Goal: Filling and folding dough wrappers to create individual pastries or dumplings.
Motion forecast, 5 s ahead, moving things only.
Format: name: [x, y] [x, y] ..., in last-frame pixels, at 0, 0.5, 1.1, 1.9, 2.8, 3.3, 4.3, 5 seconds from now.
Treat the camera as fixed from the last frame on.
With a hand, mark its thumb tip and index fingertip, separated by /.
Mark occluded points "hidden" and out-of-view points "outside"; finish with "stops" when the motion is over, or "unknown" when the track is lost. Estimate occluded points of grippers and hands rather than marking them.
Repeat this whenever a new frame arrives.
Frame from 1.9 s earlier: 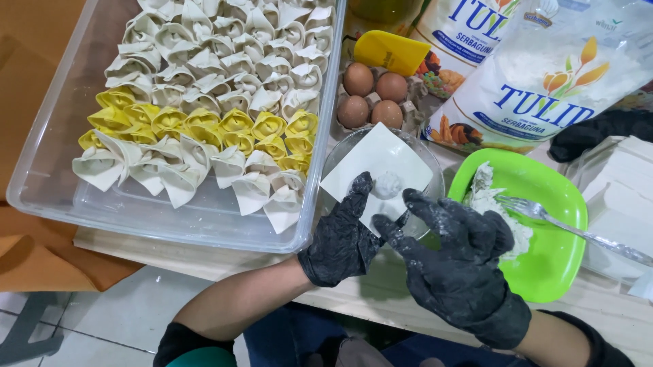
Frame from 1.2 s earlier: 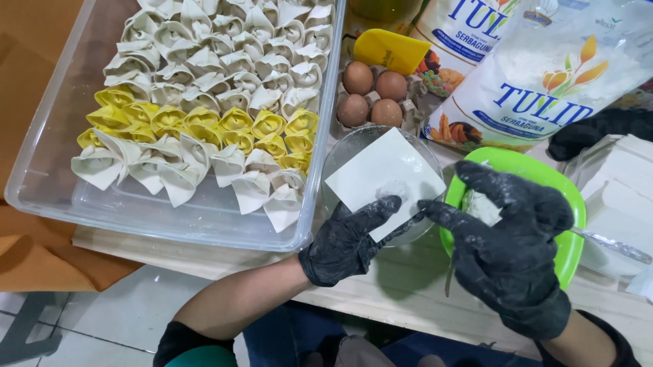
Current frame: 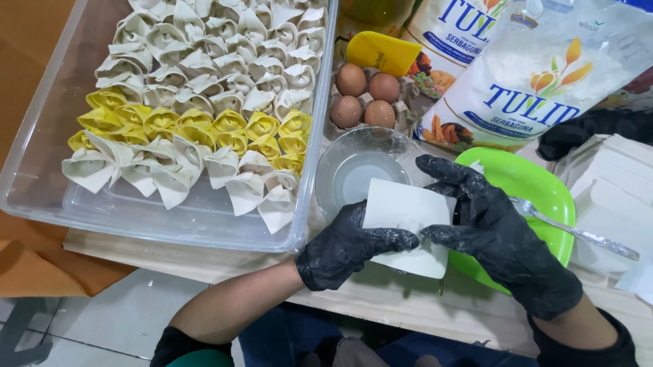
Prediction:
white square dough wrapper with filling: [408, 226] [415, 199] [370, 174] [364, 180] [387, 202] [386, 204] [369, 194] [373, 196]
left hand: [409, 241]/[418, 208] [396, 234]/[410, 196] [351, 228]/[372, 186] [353, 230]/[374, 198] [357, 240]/[389, 212] [378, 240]/[388, 213] [375, 203]/[376, 173] [377, 204]/[379, 174]
right hand: [426, 234]/[424, 167] [425, 208]/[450, 161] [456, 197]/[428, 182] [481, 195]/[457, 171] [446, 214]/[412, 188] [454, 228]/[412, 210] [436, 202]/[406, 193] [450, 209]/[410, 200]

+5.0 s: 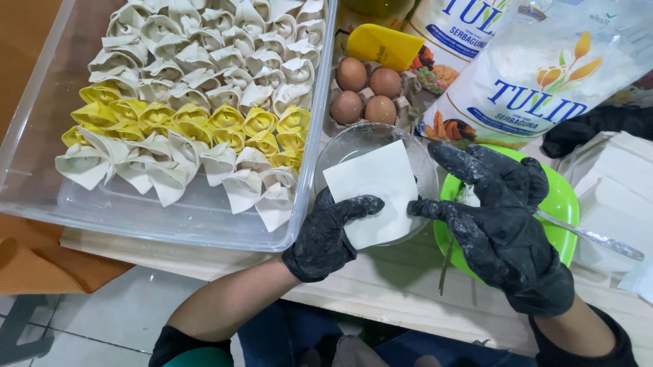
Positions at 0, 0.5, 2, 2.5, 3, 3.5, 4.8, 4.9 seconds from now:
white square dough wrapper with filling: [373, 194] [392, 212] [408, 192] [401, 192] [400, 216] [403, 210] [389, 187] [370, 169]
left hand: [378, 203]/[380, 172] [392, 223]/[402, 189] [374, 197]/[386, 155] [383, 193]/[383, 150] [403, 225]/[406, 168] [389, 214]/[400, 186] [383, 197]/[383, 180] [366, 189]/[362, 159]
right hand: [453, 208]/[412, 199] [455, 217]/[417, 185] [451, 185]/[451, 174] [434, 195]/[439, 167] [412, 219]/[406, 188] [400, 226]/[412, 184] [444, 203]/[438, 173] [465, 192]/[455, 162]

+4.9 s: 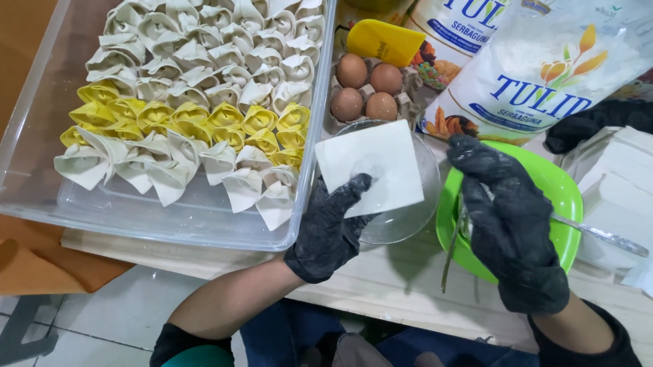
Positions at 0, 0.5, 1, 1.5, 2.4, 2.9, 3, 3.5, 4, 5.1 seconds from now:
white square dough wrapper with filling: [370, 169] [366, 168] [375, 186] [377, 190] [387, 199] [396, 211] [393, 205] [376, 188] [373, 183] [378, 190]
left hand: [366, 189]/[363, 159] [364, 183]/[357, 151] [380, 202]/[370, 175] [369, 210]/[363, 187] [386, 210]/[383, 188] [396, 216]/[396, 195] [393, 211]/[389, 190] [377, 206]/[370, 185] [379, 215]/[369, 171] [380, 204]/[374, 171]
right hand: [467, 192]/[457, 162] [428, 211]/[413, 195] [462, 202]/[438, 171] [440, 213]/[414, 184] [447, 202]/[418, 175] [443, 210]/[411, 183] [455, 209]/[425, 184] [444, 214]/[417, 185] [448, 219]/[413, 201] [453, 199]/[419, 184]

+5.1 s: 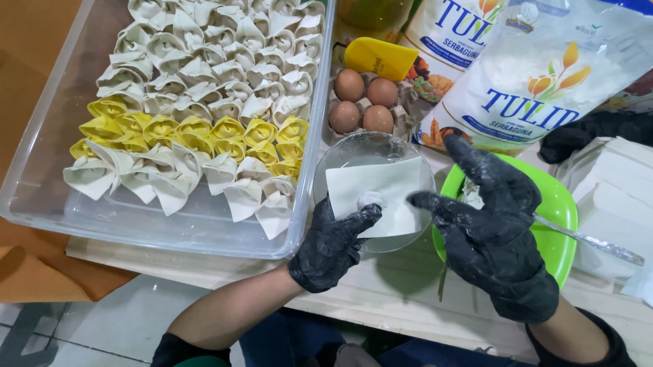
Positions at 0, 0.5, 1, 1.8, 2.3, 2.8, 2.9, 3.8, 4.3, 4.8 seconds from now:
white square dough wrapper with filling: [374, 199] [368, 190] [366, 191] [359, 187] [364, 191] [369, 195] [371, 195] [388, 221] [395, 233] [400, 237]
left hand: [376, 213]/[370, 181] [368, 230]/[374, 201] [367, 235]/[373, 203] [365, 215]/[356, 178] [371, 238]/[370, 202] [367, 221]/[372, 190] [359, 238]/[375, 204] [394, 228]/[393, 203] [398, 235]/[402, 210] [402, 242]/[408, 219]
right hand: [445, 207]/[412, 193] [436, 219]/[402, 204] [430, 221]/[400, 199] [442, 230]/[413, 205] [436, 228]/[400, 208] [442, 233]/[411, 212] [459, 224]/[432, 202] [451, 205]/[417, 184] [402, 210]/[416, 179] [398, 221]/[419, 186]

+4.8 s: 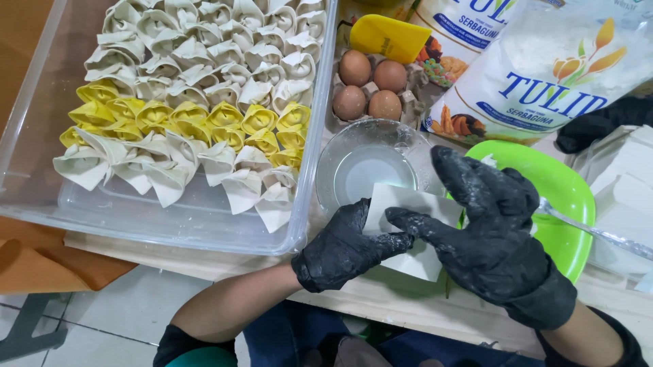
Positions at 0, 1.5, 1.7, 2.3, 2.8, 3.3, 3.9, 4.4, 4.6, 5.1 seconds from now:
white square dough wrapper with filling: [410, 230] [399, 209] [399, 207] [397, 227] [407, 225] [414, 223] [421, 230] [572, 192] [562, 194] [533, 199]
left hand: [412, 236]/[418, 211] [401, 211]/[403, 180] [406, 214]/[408, 175] [368, 264]/[392, 218] [417, 249]/[426, 209] [412, 249]/[430, 230] [429, 249]/[444, 214] [519, 196]/[531, 166] [543, 211]/[548, 159] [505, 215]/[512, 185]
right hand: [408, 213]/[432, 176] [456, 232]/[425, 227] [442, 230]/[426, 217] [421, 216]/[438, 206] [428, 217]/[441, 208] [432, 222]/[442, 205] [442, 233]/[462, 201] [582, 227]/outside [564, 206]/[642, 117] [525, 201]/[569, 130]

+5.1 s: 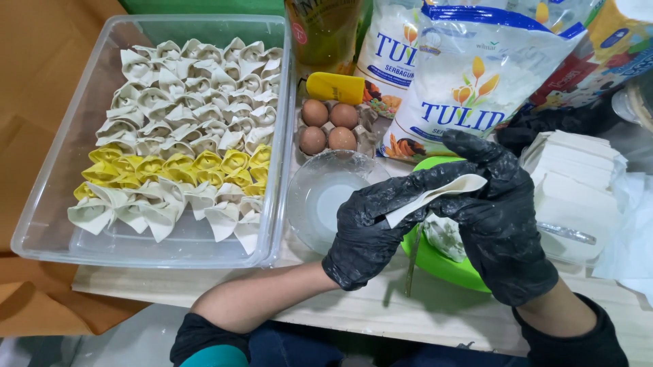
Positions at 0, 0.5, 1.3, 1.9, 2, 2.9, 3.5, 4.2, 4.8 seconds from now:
white square dough wrapper with filling: [435, 195] [431, 190] [431, 193] [430, 196] [427, 203] [433, 202] [449, 194] [427, 215] [428, 194]
left hand: [420, 211]/[419, 186] [414, 205]/[417, 188] [383, 199]/[398, 176] [433, 219]/[425, 176] [432, 223]/[429, 180] [420, 222]/[431, 200] [431, 236]/[427, 175] [420, 236]/[432, 215] [413, 215]/[423, 183]
right hand: [425, 196]/[447, 140] [438, 188]/[450, 143] [467, 178]/[467, 136] [445, 198]/[456, 157] [441, 204]/[444, 170] [457, 178]/[459, 161] [484, 161]/[498, 145] [446, 214]/[449, 183] [443, 193]/[454, 163]

